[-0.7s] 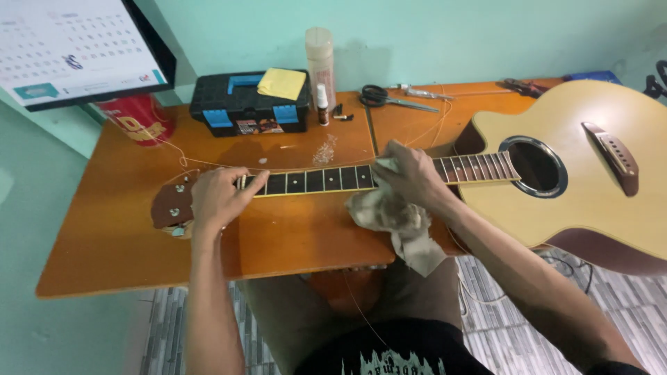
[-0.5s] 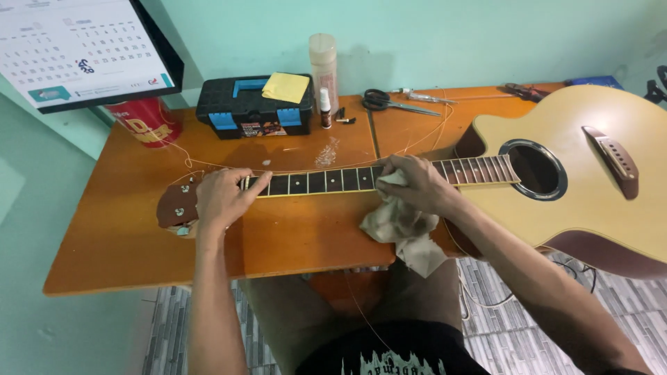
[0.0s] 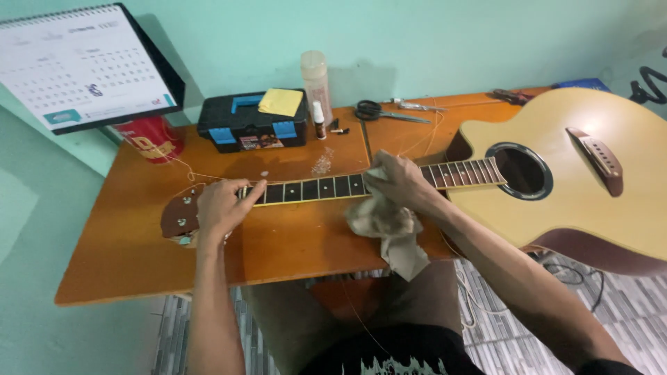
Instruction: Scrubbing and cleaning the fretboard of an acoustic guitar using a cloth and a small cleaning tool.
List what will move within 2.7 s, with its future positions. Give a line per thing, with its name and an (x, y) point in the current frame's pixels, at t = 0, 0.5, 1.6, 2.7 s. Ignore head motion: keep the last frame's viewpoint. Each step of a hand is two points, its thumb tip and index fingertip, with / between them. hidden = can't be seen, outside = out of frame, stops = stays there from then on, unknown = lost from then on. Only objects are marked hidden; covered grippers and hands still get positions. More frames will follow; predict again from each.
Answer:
left hand: (266, 182)/(249, 205) (264, 179)/(250, 204) (246, 173)/(243, 205) (246, 171)/(240, 203)

